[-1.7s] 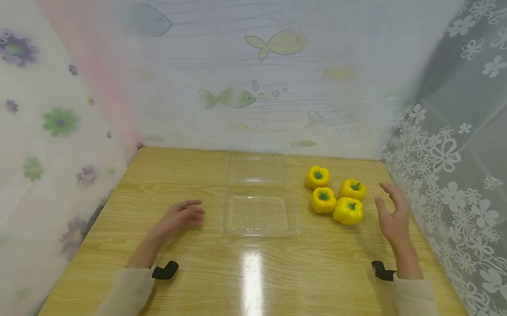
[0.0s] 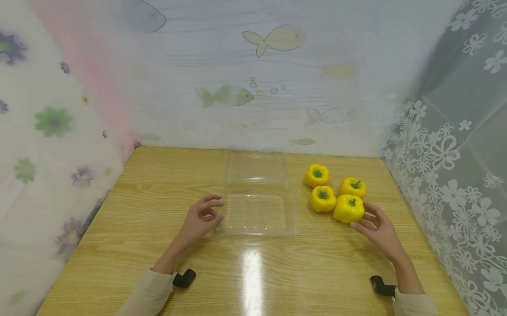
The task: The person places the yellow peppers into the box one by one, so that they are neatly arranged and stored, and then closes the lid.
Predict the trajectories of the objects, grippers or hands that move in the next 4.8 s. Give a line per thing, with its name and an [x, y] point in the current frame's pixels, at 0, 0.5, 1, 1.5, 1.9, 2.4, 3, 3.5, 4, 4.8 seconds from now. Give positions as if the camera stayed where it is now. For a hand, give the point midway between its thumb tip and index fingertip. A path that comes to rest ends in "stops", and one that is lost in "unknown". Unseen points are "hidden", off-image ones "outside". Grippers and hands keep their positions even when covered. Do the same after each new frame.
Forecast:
yellow bell pepper: [349, 209] [349, 208] [349, 209] [349, 209] [352, 210] [351, 213] [339, 214] [322, 213] [305, 210] [287, 201]
right hand: [355, 213] [354, 208] [352, 207] [351, 209] [354, 210] [353, 213] [340, 214] [324, 213] [306, 209] [285, 199]

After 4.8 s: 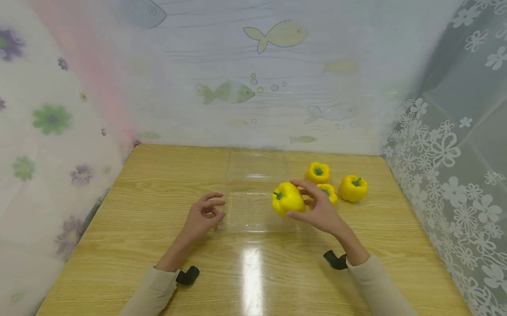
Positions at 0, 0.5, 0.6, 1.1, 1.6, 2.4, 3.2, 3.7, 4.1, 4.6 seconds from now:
yellow bell pepper: [288, 199] [281, 195] [279, 194] [269, 186] [259, 185] [251, 193] [251, 198] [250, 199] [246, 195] [245, 196]
right hand: [287, 197] [275, 192] [274, 191] [262, 186] [254, 184] [243, 193] [244, 196] [244, 197] [240, 194] [240, 195]

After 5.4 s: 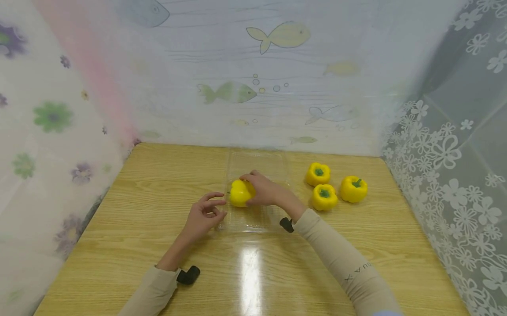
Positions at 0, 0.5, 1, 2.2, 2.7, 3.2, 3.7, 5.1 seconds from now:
right hand: [241, 192] [240, 191] [245, 184] [328, 188] [333, 193] [326, 197] stops

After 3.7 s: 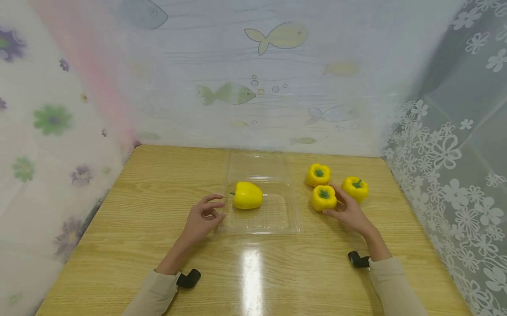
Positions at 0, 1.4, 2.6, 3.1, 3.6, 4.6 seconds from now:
yellow bell pepper: [324, 198] [323, 197] [319, 197] [302, 200] [293, 199] [283, 195]
right hand: [324, 197] [324, 197] [320, 198] [303, 200] [291, 199] [280, 195]

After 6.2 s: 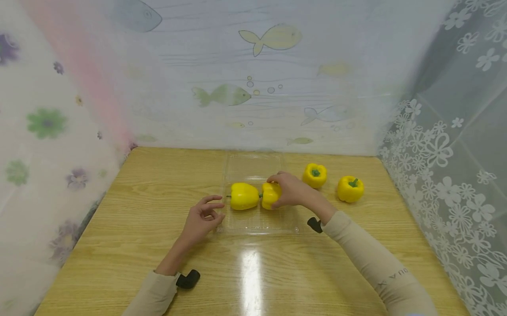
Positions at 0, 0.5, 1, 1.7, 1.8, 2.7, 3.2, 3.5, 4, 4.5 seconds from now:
right hand: [267, 195] [265, 197] [266, 197] [267, 196] [266, 196] [279, 182] [324, 178] [351, 178] [361, 183] [354, 188]

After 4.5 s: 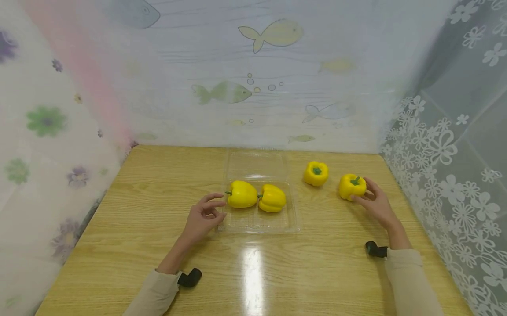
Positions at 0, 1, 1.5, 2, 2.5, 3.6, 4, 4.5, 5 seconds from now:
yellow bell pepper: [352, 187] [347, 186] [345, 186] [339, 190] [330, 197] [310, 207] [296, 209] [281, 210] [269, 213]
right hand: [356, 186] [350, 184] [347, 184] [341, 188] [332, 195] [310, 204] [296, 208] [280, 208] [268, 211]

